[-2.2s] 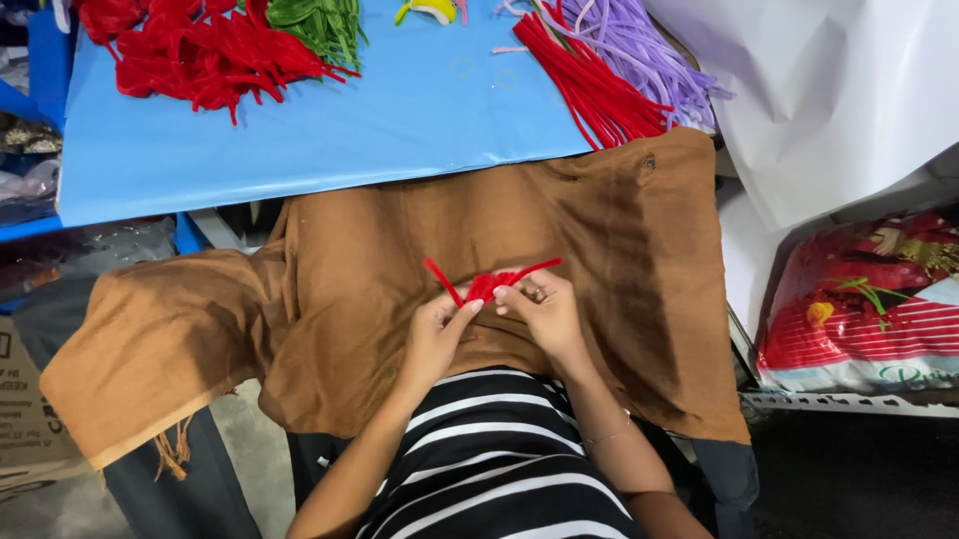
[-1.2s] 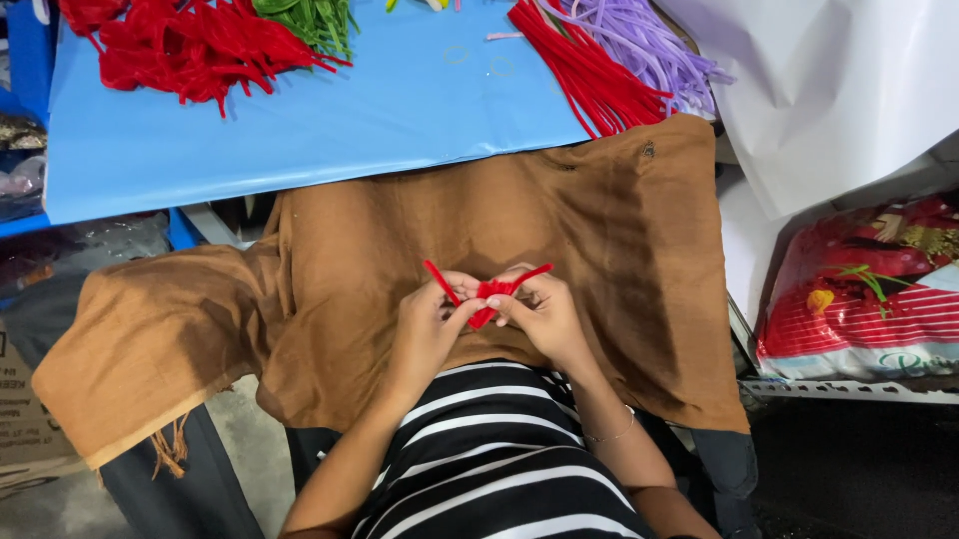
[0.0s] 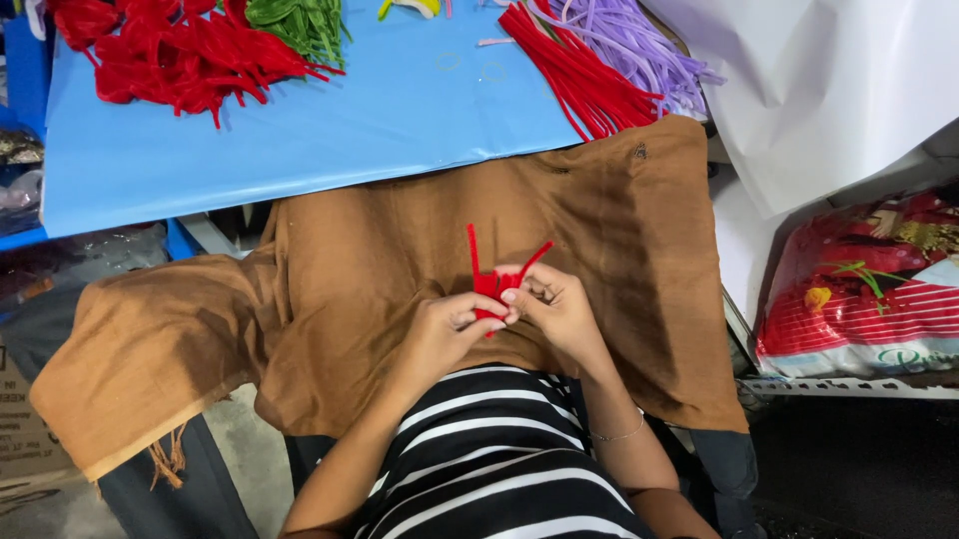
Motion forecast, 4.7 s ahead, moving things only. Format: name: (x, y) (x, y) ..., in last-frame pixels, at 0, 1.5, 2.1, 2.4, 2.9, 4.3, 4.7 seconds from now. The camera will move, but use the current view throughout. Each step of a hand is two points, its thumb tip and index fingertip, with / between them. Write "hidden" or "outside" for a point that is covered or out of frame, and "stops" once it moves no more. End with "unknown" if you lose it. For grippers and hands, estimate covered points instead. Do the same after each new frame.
red pipe cleaner petal: (493, 296) (499, 320) (507, 348) (507, 355) (496, 334) (485, 307) (493, 332)
left hand: (500, 326)/(508, 313) (510, 347)/(521, 310) (511, 384)/(529, 345) (518, 392)/(544, 337) (510, 345)/(500, 311) (489, 298)/(494, 285) (515, 335)/(522, 327)
right hand: (503, 290)/(497, 273) (514, 302)/(506, 289) (524, 335)/(505, 320) (522, 336)/(508, 325) (513, 309)/(510, 312) (508, 305)/(510, 300) (519, 315)/(521, 316)

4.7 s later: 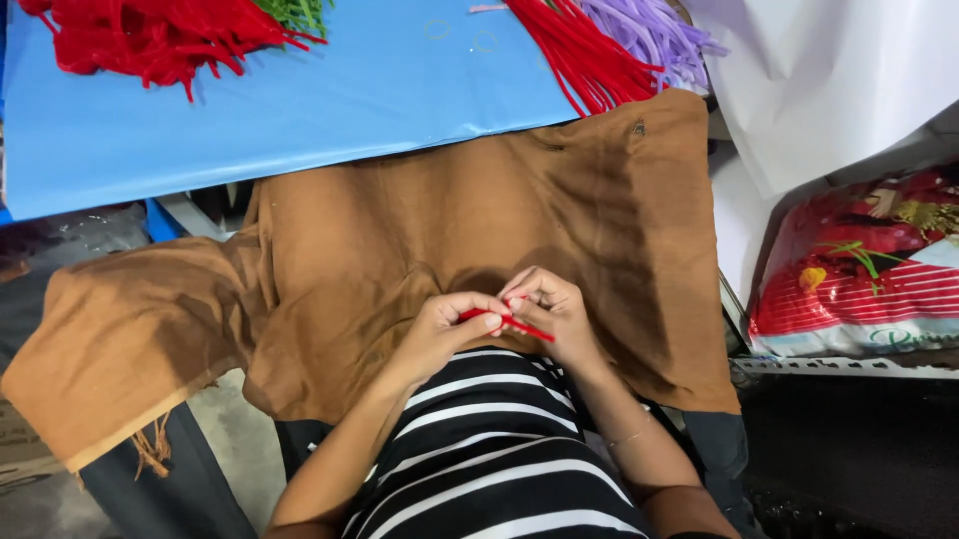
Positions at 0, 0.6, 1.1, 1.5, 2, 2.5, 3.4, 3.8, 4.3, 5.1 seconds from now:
red pipe cleaner petal: (482, 314) (468, 294) (477, 320) (469, 338) (471, 282) (468, 296) (468, 365) (451, 382) (465, 284) (435, 231)
left hand: (505, 318)/(512, 310) (487, 291)/(497, 279) (497, 322)/(502, 318) (500, 342)/(500, 337) (476, 280)/(483, 267) (487, 291)/(486, 284) (487, 352)/(491, 352) (460, 410)/(472, 403) (470, 293)/(460, 262) (434, 240)/(430, 216)
right hand: (510, 297)/(512, 298) (497, 307)/(496, 314) (509, 295)/(503, 308) (501, 323)/(504, 334) (486, 276)/(483, 280) (501, 282)/(503, 276) (483, 367)/(483, 356) (462, 414)/(468, 419) (468, 326)/(472, 312) (438, 257)/(449, 226)

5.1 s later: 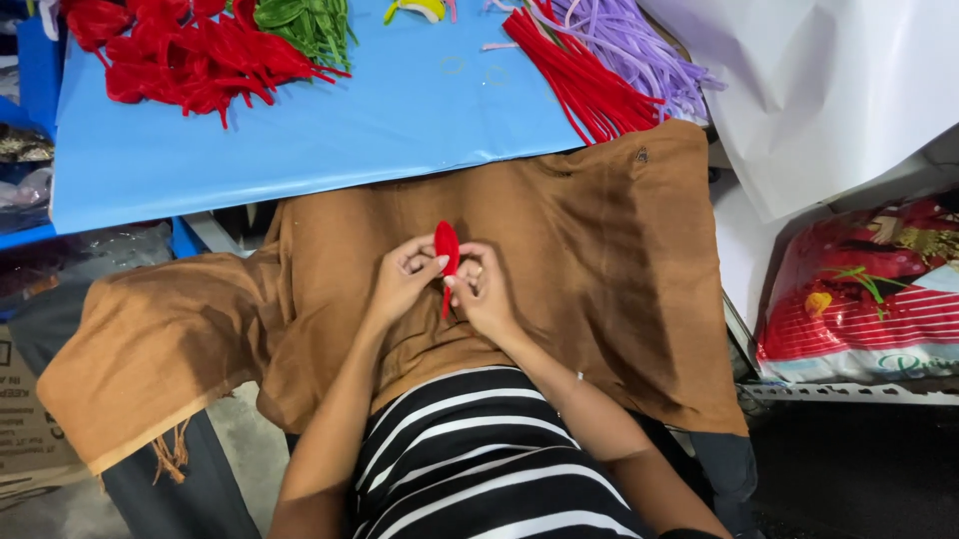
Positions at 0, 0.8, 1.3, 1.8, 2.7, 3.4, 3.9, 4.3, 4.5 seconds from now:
red pipe cleaner petal: (447, 252) (491, 331) (497, 326) (522, 331) (536, 311) (523, 318) (515, 310) stops
left hand: (445, 260)/(442, 237) (491, 338)/(480, 314) (504, 329)/(512, 290) (521, 339)/(538, 319) (540, 310)/(544, 282) (522, 308)/(542, 283) (514, 314)/(522, 288) (515, 310)/(527, 292) (510, 308)/(520, 287)
right hand: (448, 277)/(459, 247) (493, 324)/(495, 313) (505, 312)/(500, 304) (523, 328)/(524, 309) (538, 302)/(531, 285) (526, 313)/(530, 295) (526, 306)/(528, 295) stops

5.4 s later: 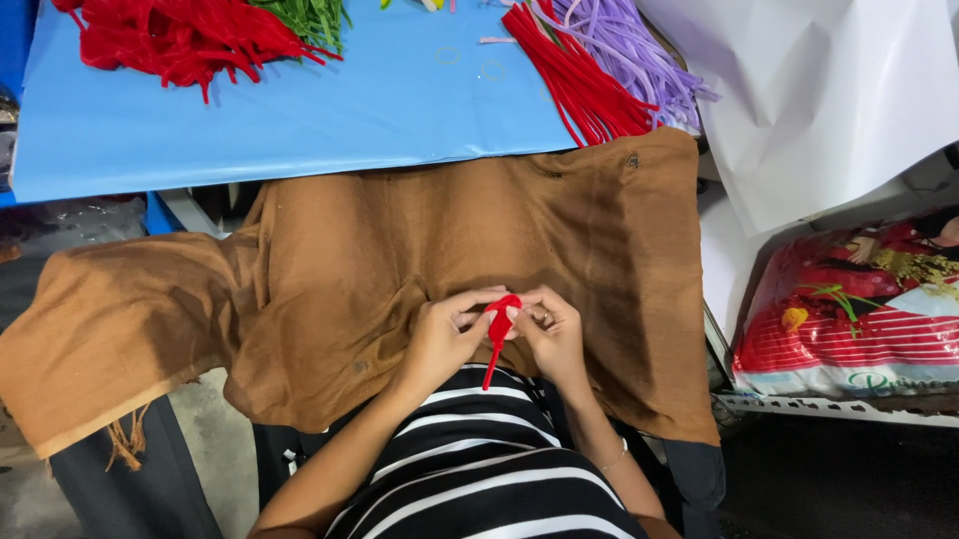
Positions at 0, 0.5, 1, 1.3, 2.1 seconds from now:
red pipe cleaner petal: (501, 319) (504, 327) (504, 348) (496, 318) (495, 312)
left hand: (494, 314)/(509, 292) (506, 318)/(513, 312) (505, 339)/(514, 339) (494, 313)/(505, 299) (487, 308)/(490, 296)
right hand: (508, 309)/(510, 296) (528, 302)/(513, 292) (515, 320)/(509, 318) (493, 325)/(500, 286) (505, 304)/(504, 298)

